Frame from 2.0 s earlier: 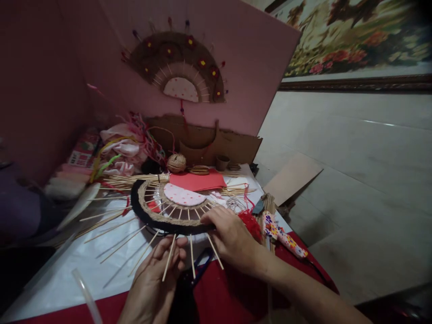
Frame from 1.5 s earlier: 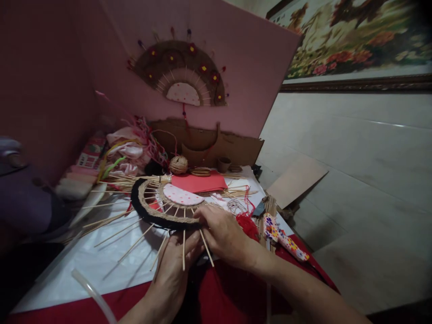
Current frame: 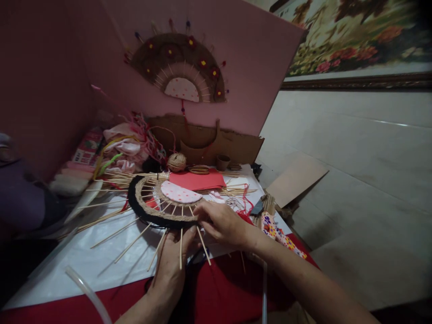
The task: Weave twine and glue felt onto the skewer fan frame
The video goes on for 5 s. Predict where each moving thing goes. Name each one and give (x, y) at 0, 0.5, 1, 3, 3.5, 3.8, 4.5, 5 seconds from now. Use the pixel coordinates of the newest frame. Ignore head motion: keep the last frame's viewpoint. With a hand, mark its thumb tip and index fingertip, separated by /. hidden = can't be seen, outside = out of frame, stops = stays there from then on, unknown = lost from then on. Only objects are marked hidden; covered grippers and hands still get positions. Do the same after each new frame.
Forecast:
floral hot glue gun: (277, 234) (277, 234) (277, 234) (277, 234) (277, 234) (277, 234) (275, 231) (289, 225)
left hand: (201, 226)/(192, 211) (199, 254)/(199, 239) (180, 234)/(185, 241) (176, 224)/(178, 235) (190, 224)/(193, 222) (190, 224)/(191, 226) (186, 223)/(186, 232) (185, 224)/(187, 231)
right hand: (205, 223)/(196, 218) (205, 222)/(195, 217) (203, 221)/(195, 216) (203, 224)/(194, 219) (200, 224)/(192, 217) (200, 222)/(190, 216) (279, 242)/(275, 228) (287, 230)/(285, 222)

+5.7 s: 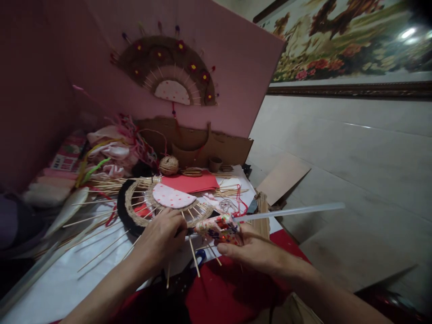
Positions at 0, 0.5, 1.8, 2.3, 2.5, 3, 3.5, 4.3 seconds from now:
floral hot glue gun: (223, 229) (215, 225) (216, 227) (217, 226) (218, 225) (214, 227) (216, 225) hidden
right hand: (218, 247)/(217, 246) (210, 241)/(219, 249) (211, 244)/(216, 248) (212, 242)/(220, 248) (213, 240)/(224, 249) (210, 245)/(223, 254) (212, 242)/(226, 253) unknown

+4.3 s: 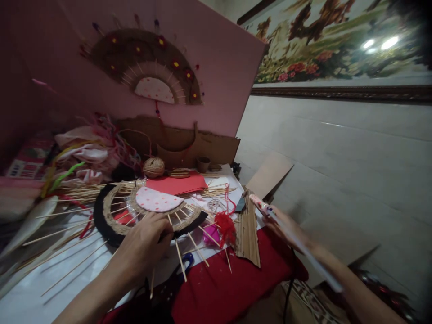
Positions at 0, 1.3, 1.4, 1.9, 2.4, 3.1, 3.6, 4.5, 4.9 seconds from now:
left hand: (169, 232)/(170, 240) (173, 230)/(174, 239) (174, 232)/(174, 241) (162, 245)/(169, 249) unknown

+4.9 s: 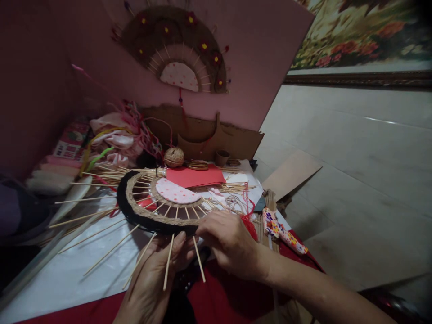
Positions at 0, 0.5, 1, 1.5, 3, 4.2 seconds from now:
left hand: (192, 235)/(182, 216) (193, 237)/(180, 213) (193, 239)/(182, 215) (192, 240)/(180, 216) (193, 244)/(181, 215) (194, 245)/(181, 215)
right hand: (208, 239)/(198, 239) (212, 240)/(193, 234) (208, 247)/(190, 235) (216, 241)/(195, 230) (214, 246)/(197, 243) (233, 239)/(215, 221)

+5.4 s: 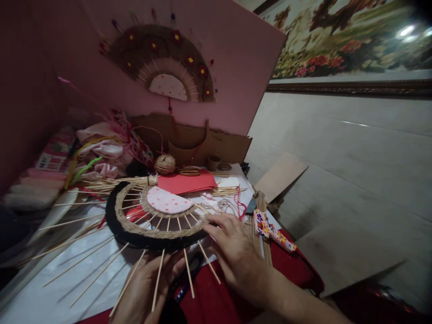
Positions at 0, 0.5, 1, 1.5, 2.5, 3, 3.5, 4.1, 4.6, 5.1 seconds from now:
left hand: (181, 252)/(173, 229) (182, 256)/(171, 226) (179, 256)/(169, 230) (179, 257)/(173, 230) (182, 258)/(171, 231) (183, 248)/(169, 224) (181, 249)/(170, 223) (193, 253)/(185, 229) (186, 245)/(180, 228) (189, 247)/(180, 229)
right hand: (217, 246)/(203, 229) (201, 267)/(199, 273) unknown

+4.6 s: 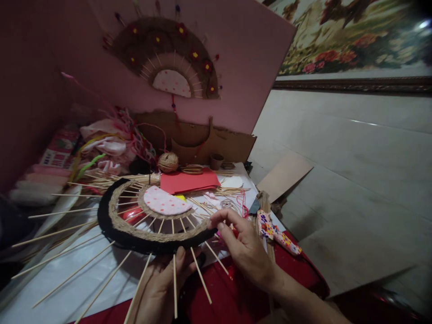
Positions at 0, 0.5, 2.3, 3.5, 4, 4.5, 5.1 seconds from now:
left hand: (189, 246)/(182, 227) (191, 247)/(182, 228) (166, 242)/(177, 230) (191, 256)/(184, 227) (176, 238)/(181, 224) unknown
right hand: (223, 224)/(212, 225) (218, 230)/(207, 228) (210, 242)/(197, 241) (205, 254)/(188, 246) (194, 253)/(195, 254) (192, 248)/(196, 251) (192, 249)/(194, 249)

